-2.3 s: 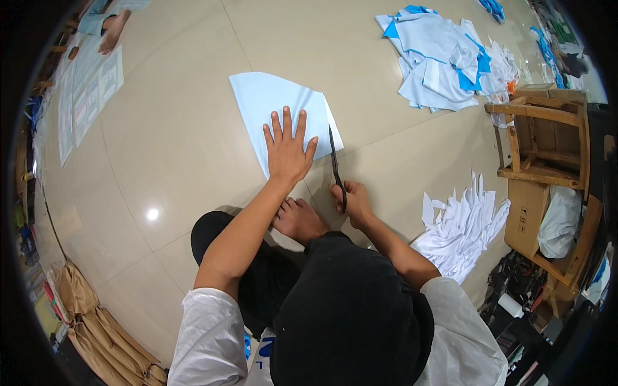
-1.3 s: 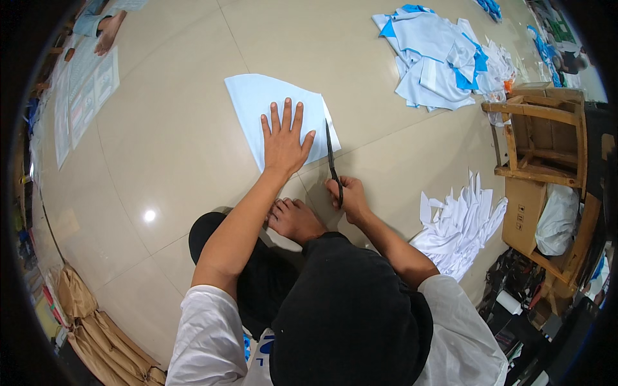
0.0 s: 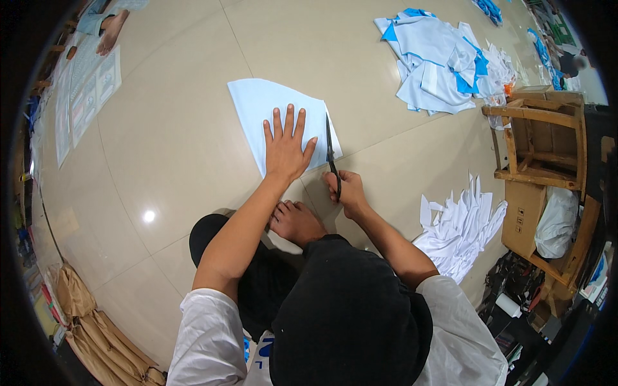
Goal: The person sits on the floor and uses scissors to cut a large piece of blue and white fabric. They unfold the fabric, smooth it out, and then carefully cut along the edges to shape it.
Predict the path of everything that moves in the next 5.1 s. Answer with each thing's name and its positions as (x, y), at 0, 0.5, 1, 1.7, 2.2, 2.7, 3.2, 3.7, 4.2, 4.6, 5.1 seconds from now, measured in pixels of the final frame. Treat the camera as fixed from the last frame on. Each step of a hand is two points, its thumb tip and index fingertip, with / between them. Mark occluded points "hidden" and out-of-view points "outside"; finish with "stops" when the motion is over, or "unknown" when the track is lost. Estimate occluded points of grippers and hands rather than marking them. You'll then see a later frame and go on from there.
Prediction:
black scissors: (331, 158) (332, 156) (331, 153) (330, 146) (330, 146) (420, 196) (443, 211) (440, 205) hidden hidden hidden
small pale blue fabric piece: (278, 120) (278, 120) (278, 120) (278, 120) (278, 120) (280, 128) (317, 165) (471, 62) hidden hidden hidden
narrow white fabric strip: (336, 142) (336, 142) (336, 142) (336, 142) (336, 142) (417, 197) hidden hidden hidden hidden hidden
large blue and white printed fabric: (247, 347) (247, 347) (247, 347) (247, 347) (247, 347) (247, 347) (247, 347) (247, 347) (247, 347) (205, 367) outside
right hand: (325, 174)/(332, 185) (324, 170)/(330, 181) (324, 167)/(331, 178) (323, 161)/(329, 170) (323, 161)/(329, 171) (410, 210)/(411, 219) (433, 219)/(442, 223) (429, 217)/(442, 217) (272, 201)/(278, 193) (269, 214)/(279, 205) (270, 215)/(277, 205)

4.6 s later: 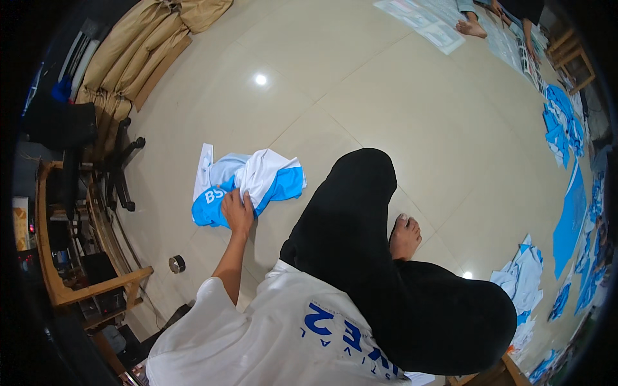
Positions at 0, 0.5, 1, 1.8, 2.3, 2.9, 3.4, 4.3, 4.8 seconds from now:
large blue and white printed fabric: (246, 185) (255, 166) (350, 161) (498, 176) (500, 118) (490, 139) (469, 224) (476, 104) (503, 116)
left hand: (247, 194)/(238, 190) (274, 90)/(273, 83) (494, 241)/(509, 233) (323, 113)/(331, 101) outside (269, 34)/(270, 17) (312, 252)/(317, 231) outside outside
right hand: (401, 216)/(402, 220) (399, 216)/(401, 219) (402, 216)/(409, 206) unknown

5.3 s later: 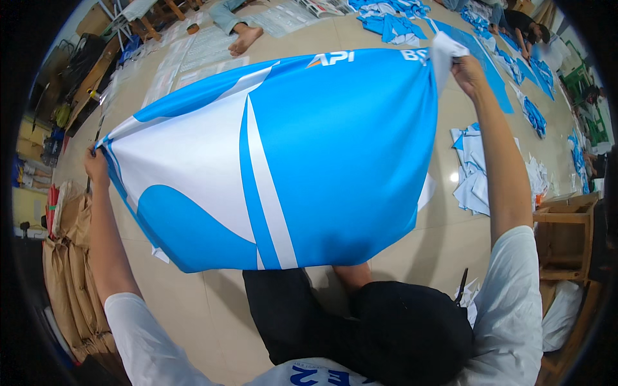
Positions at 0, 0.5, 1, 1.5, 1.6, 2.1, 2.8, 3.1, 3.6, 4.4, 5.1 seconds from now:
large blue and white printed fabric: (285, 164) (294, 157) (291, 138) (310, 182) (307, 183) (259, 35) (278, 128) (295, 154) (298, 156) (297, 161) (290, 171)
left hand: (103, 144)/(102, 140) (205, 236)/(188, 238) (210, 194)/(210, 207) (184, 232)/(189, 223) (173, 227)/(183, 217) unknown
right hand: (454, 47)/(448, 43) (430, 190)/(445, 181) (431, 196)/(433, 197) (466, 227)/(459, 224) (461, 209)/(454, 205) unknown

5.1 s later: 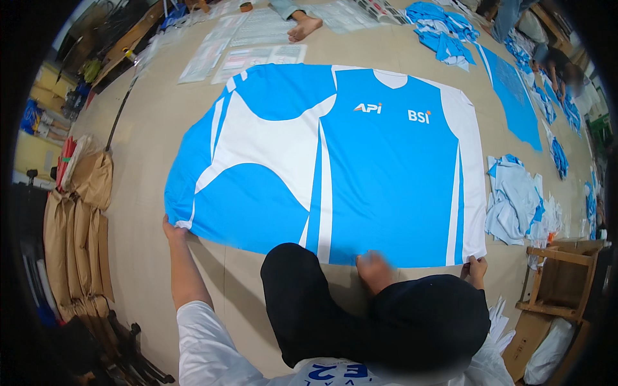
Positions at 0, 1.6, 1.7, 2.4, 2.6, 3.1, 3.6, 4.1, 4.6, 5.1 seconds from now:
large blue and white printed fabric: (333, 166) (365, 177) (364, 177) (357, 175) (360, 178) (365, 186) (364, 182) (371, 156) (369, 154) (348, 155)
left hand: (166, 210)/(176, 206) (238, 236)/(217, 242) (236, 237)/(216, 242) (225, 240)/(213, 246) (211, 229)/(205, 230) (216, 247)/(217, 239) (179, 210)/(180, 206) (208, 148)/(204, 148) (222, 145)/(215, 138) (282, 211)/(279, 201)
right hand: (467, 255)/(469, 255) (471, 252)/(470, 259) (470, 252)/(469, 259) (470, 249)/(469, 254) (484, 240)/(485, 237) (487, 253)/(490, 240) (499, 229)/(499, 224) (474, 178)/(475, 182) (472, 171)/(476, 173) (474, 207)/(484, 206)

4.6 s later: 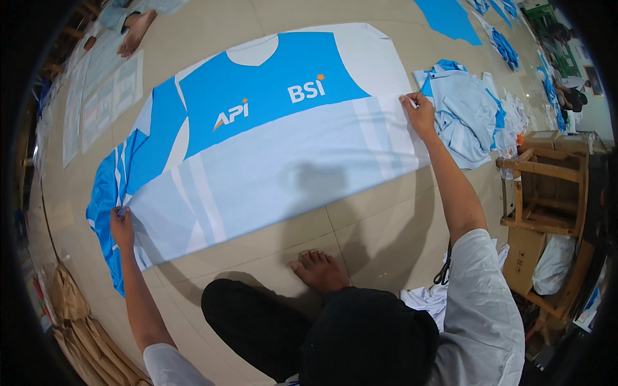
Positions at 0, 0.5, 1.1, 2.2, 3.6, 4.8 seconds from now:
large blue and white printed fabric: (256, 140) (231, 156) (234, 159) (260, 150) stops
left hand: (127, 209)/(119, 206) (200, 251)/(192, 243) (199, 256)/(197, 255) (194, 251)/(190, 245) (180, 177)/(176, 173) (179, 175)/(175, 173)
right hand: (400, 97)/(407, 97) (417, 138)/(431, 132) (431, 148)/(438, 139) (425, 146)/(432, 134) (403, 110)/(404, 108) (407, 111)/(411, 102)

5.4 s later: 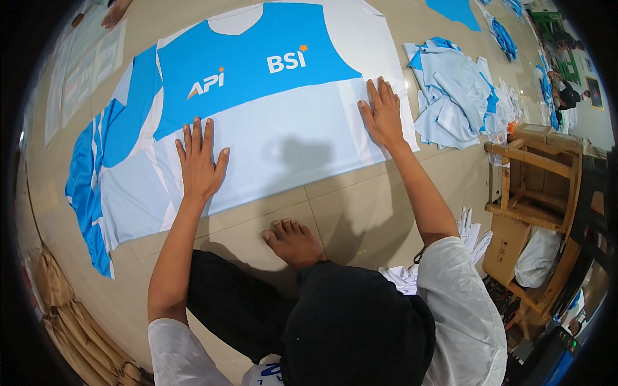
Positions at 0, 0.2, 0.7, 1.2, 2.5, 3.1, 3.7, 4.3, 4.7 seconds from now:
large blue and white printed fabric: (238, 114) (238, 114) (238, 114) (207, 130) (197, 136) stops
right hand: (362, 104)/(373, 81) (369, 108)/(386, 87) (377, 121)/(398, 103) (365, 119)/(384, 98) (198, 130)/(199, 125) (200, 126)/(200, 123) (197, 144)/(190, 119) (200, 131)/(199, 101) (250, 49)/(261, 24)

